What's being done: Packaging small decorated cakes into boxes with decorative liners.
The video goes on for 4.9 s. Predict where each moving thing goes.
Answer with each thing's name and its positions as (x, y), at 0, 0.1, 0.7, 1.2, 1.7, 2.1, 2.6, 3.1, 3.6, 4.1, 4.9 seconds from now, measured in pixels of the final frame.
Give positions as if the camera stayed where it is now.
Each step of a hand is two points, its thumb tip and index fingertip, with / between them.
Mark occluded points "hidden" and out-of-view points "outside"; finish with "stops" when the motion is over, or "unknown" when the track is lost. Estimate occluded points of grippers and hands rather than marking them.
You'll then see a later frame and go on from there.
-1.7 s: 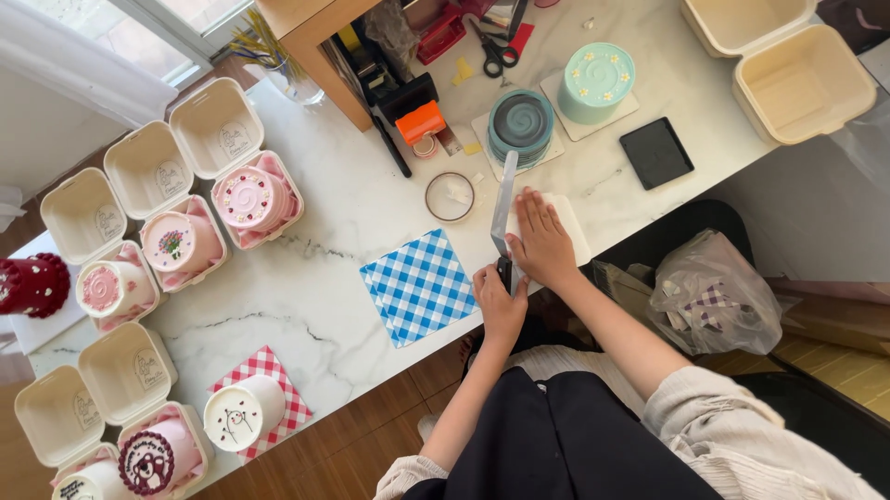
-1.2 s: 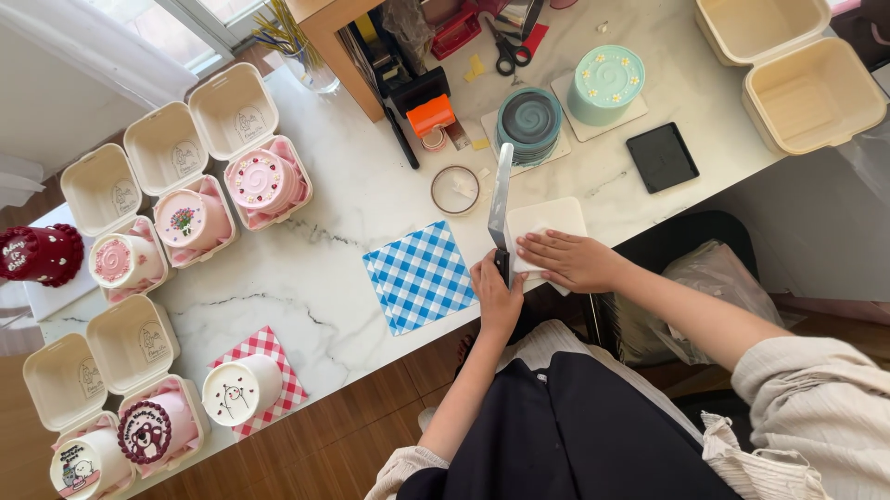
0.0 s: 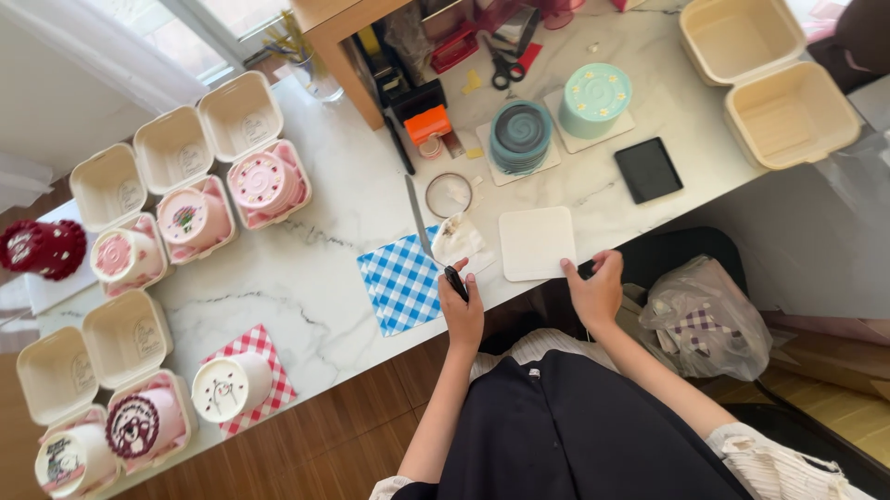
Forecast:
offset spatula with black handle: (431, 250) (445, 245) (450, 243) (521, 257) (641, 248) (712, 190) (623, 160) (620, 160) (625, 162) (650, 178) (486, 284)
white square cake board: (538, 243) (538, 245) outside hidden hidden hidden hidden hidden hidden hidden hidden
white paper tissue: (462, 244) (462, 244) (462, 244) (462, 244) (462, 244) (501, 236) stops
dark blue swirl cake: (519, 135) (519, 135) (519, 135) (519, 135) (519, 135) (519, 135) (519, 135) (519, 141) (519, 153) (533, 181) (375, 317)
white cake board with blue frosting marks: (519, 146) (519, 146) (519, 146) (519, 146) (519, 146) (519, 146) (519, 146) (518, 153) (521, 168) (525, 189) (378, 316)
left hand: (470, 273)/(465, 263) (473, 272)/(468, 260) (482, 269)/(480, 260) (554, 281)/(547, 283) (552, 287)/(536, 265) (534, 258)/(511, 238) (500, 207)/(474, 188) (498, 208)/(475, 192) (494, 209)/(487, 191) (482, 232)/(482, 205) (319, 299)/(379, 279)
right hand: (564, 257)/(597, 253) (565, 263)/(593, 262) outside (882, 265)/(885, 254) (610, 276)/(607, 274) (656, 222)/(661, 224) (557, 180)/(583, 165) (556, 182)/(583, 167) (560, 184)/(587, 172) (575, 216)/(608, 197) (517, 305)/(510, 308)

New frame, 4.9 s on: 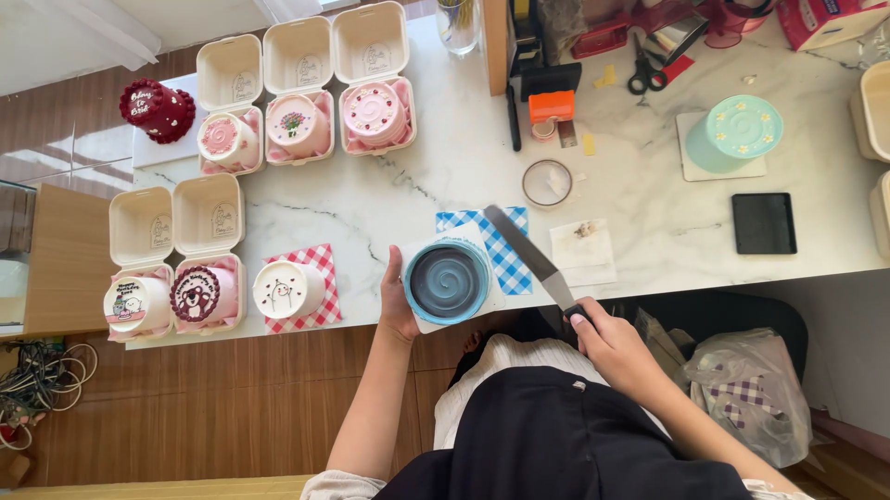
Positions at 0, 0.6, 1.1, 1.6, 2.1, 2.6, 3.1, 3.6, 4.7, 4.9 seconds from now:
offset spatula with black handle: (553, 285) (439, 299) (398, 304) (379, 296) (400, 291) (414, 273) (421, 272) (445, 264) (445, 262) (430, 266)
dark blue swirl cake: (448, 281) (410, 287) (397, 269) (397, 254) (417, 254) (433, 234) (439, 237) (468, 232) stops
white cake board with blue frosting marks: (448, 281) (412, 286) (399, 273) (396, 256) (422, 257) (430, 228) (418, 202) (352, 219) (392, 223) (454, 250)
left hand: (392, 245)/(452, 246) (373, 248)/(434, 252) (363, 243)/(423, 239) (353, 238)/(416, 222) (392, 214)/(447, 223) (390, 203)/(451, 204) (371, 192)/(423, 181) (291, 234)/(339, 200) (317, 228)/(376, 195) (379, 229)/(445, 214)
right hand: (579, 316)/(569, 316) (520, 317)/(520, 330) (477, 325)/(474, 342) (462, 317)/(455, 331) (478, 322)/(471, 337) (480, 309)/(474, 324) (486, 311)/(479, 325) (504, 307)/(496, 320) (504, 305)/(516, 302) (538, 291)/(522, 284)

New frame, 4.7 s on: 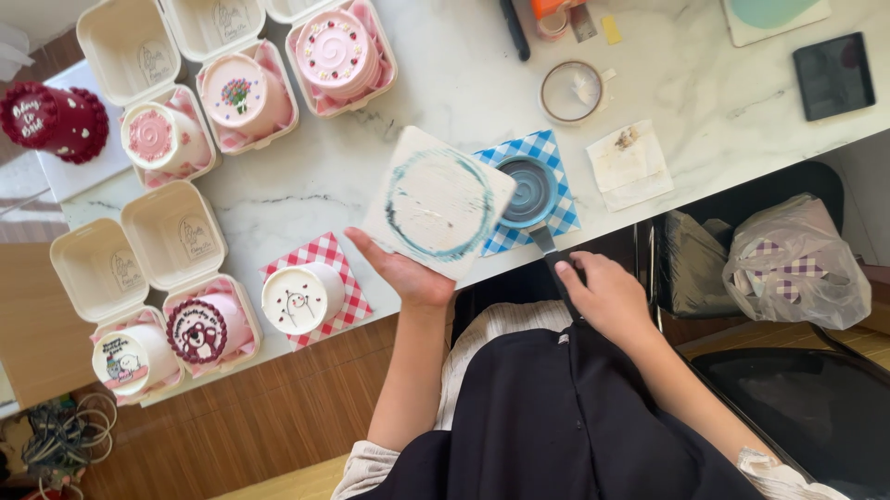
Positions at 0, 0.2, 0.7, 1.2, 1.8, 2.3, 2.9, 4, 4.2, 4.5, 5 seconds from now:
offset spatula with black handle: (542, 239) (592, 259) (592, 259) (592, 259) (559, 261) (553, 259) (545, 269) (457, 319) (458, 321) (449, 339) (372, 223)
dark blue swirl cake: (526, 192) (526, 192) (526, 192) (526, 192) (526, 192) (519, 192) (517, 196) (472, 216) (473, 214) (448, 198) (404, 236)
white cake board with blue frosting marks: (437, 204) (516, 219) (708, 152) (717, 143) stops
blue gingham paper liner: (521, 193) (521, 193) (521, 193) (521, 193) (521, 193) (516, 198) (512, 199) (466, 217) (471, 217) (447, 205) (407, 240)
left hand: (343, 234)/(395, 176) (417, 215)/(483, 177) (549, 259)/(609, 241) (461, 273)/(470, 272) (483, 244)/(467, 221) (487, 246)/(467, 221) (481, 229)/(470, 213) (449, 207)/(468, 187) (446, 206)/(466, 189) (439, 207)/(461, 191) (414, 231)/(433, 213)
right hand: (564, 260)/(571, 253) (617, 237)/(589, 233) (778, 181)/(753, 187) (719, 189)/(709, 194) (538, 252)/(545, 239) (539, 252)/(542, 240) (539, 256)/(540, 241) (512, 282)/(515, 264) (517, 281)/(526, 268) (534, 299)/(537, 293) (484, 208)/(507, 194)

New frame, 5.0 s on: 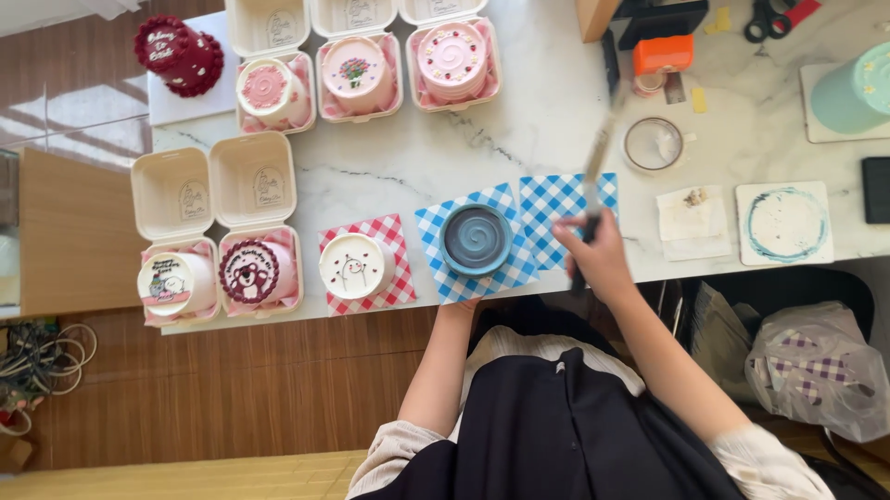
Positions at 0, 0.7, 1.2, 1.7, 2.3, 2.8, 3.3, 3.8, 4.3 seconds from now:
offset spatula with black handle: (591, 187) (526, 166) (527, 169) (520, 159) (693, 236) (723, 267) (705, 251) (738, 249) (755, 273)
white paper tissue: (693, 222) (693, 222) (693, 222) (693, 222) (693, 222) (693, 222) (695, 229) (742, 228) (725, 192)
dark blue swirl cake: (476, 239) (475, 258) (474, 267) (450, 252) stops
blue gingham paper liner: (477, 243) (470, 264) (475, 267) (455, 253) stops
left hand: (477, 238)/(500, 226) (427, 277)/(456, 257) (454, 310)/(459, 315) (428, 300)/(431, 303) (474, 320)/(477, 322) (662, 226)/(658, 202) (665, 239)/(666, 247) (707, 236)/(708, 245) (695, 207)/(698, 215)
right hand: (558, 232)/(581, 225) (501, 216)/(525, 198) (496, 214)/(524, 200) (489, 201)/(517, 191) (653, 265)/(673, 271) (716, 299)/(704, 300) (703, 281)/(688, 280) (731, 281)/(721, 277) (767, 314)/(762, 309)

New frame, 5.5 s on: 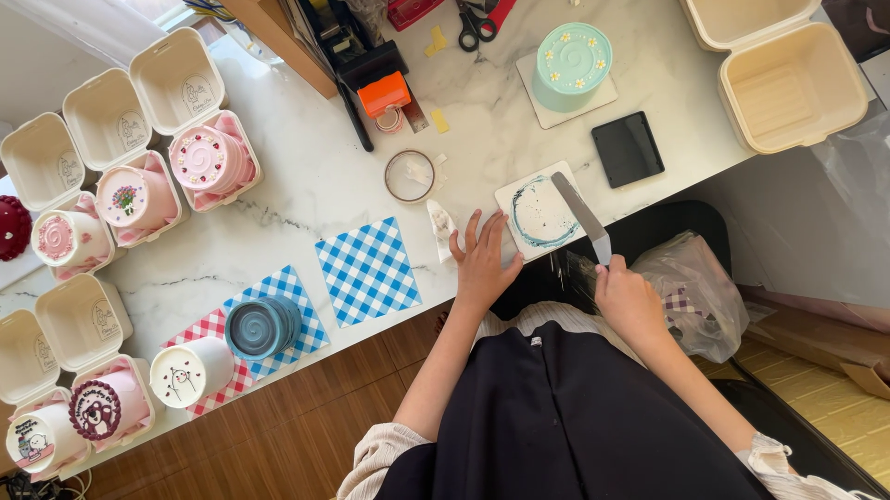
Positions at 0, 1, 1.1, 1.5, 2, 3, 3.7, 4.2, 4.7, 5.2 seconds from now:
offset spatula with black handle: (597, 236) (604, 228) (604, 227) (584, 214) (576, 238) (563, 242) (568, 242) (565, 247) (564, 250) (521, 242)
white paper tissue: (442, 229) (442, 229) (442, 229) (442, 229) (442, 229) (442, 229) (442, 229) (442, 229) (457, 228) (477, 220)
left hand: (517, 254)/(504, 218) (530, 258)/(499, 208) (530, 258)/(500, 207) (531, 257)/(492, 210) (536, 252)/(490, 214) (531, 256)/(496, 206) (534, 255)/(488, 208) (529, 258)/(485, 211) (456, 237)/(442, 235) (492, 238)/(484, 232)
right hand: (599, 267)/(613, 274) (605, 252)/(618, 262) (605, 252)/(619, 262) (591, 238)/(607, 247) (591, 259)/(610, 262) (576, 267)/(580, 232) (583, 267)/(588, 231) (579, 275)/(583, 239) (587, 281)/(576, 250) (538, 270)/(530, 240)

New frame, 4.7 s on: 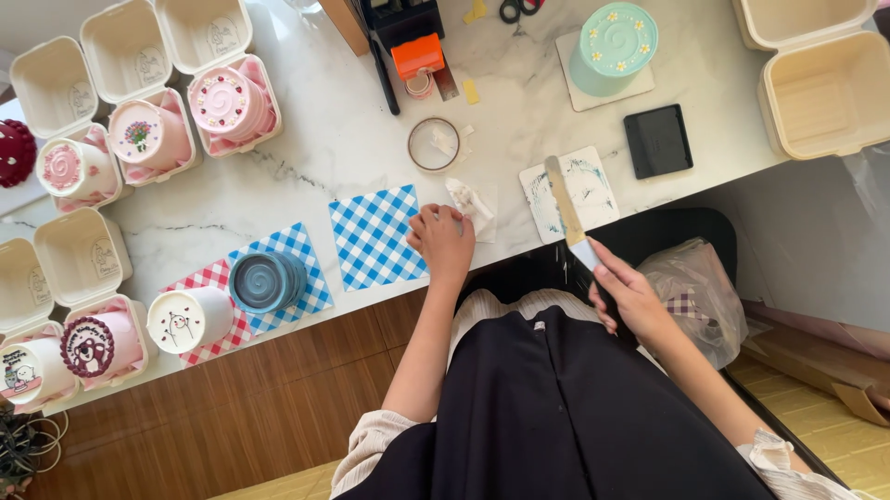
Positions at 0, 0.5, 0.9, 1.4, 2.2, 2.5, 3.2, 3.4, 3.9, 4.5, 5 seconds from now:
offset spatula with black handle: (576, 239) (533, 227) (537, 231) (565, 241) (708, 140) (700, 74) (693, 58) (685, 59) (684, 90) (593, 177) (503, 261)
white paper tissue: (470, 207) (493, 199) (495, 204) (493, 177) (493, 114) (498, 123) stops
mint cake with daisies: (615, 47) (615, 47) (615, 47) (615, 47) (615, 47) (615, 47) (602, 63) (600, 66) (607, 100) (456, 239) (358, 250)
white square cake board: (605, 67) (605, 67) (605, 67) (605, 67) (605, 67) (605, 67) (595, 83) (596, 87) (594, 126) (459, 232) (369, 248)
left hand: (467, 218)/(453, 216) (505, 220)/(497, 213) (531, 223)/(516, 200) (523, 192)/(508, 176) (483, 143)/(470, 129) (542, 148)/(532, 121) (551, 132)/(541, 121) (555, 135)/(548, 120) (514, 146)/(544, 136) (388, 225)/(450, 198) (307, 259)/(355, 212)
right hand: (597, 271)/(588, 240) (550, 255)/(542, 226) (552, 262)/(553, 226) (582, 271)/(581, 230) (657, 190)/(673, 182) (641, 123)/(668, 110) (638, 101)/(666, 95) (635, 104)/(657, 94) (637, 154)/(658, 128) (579, 246)/(584, 228) (527, 306)/(513, 297)

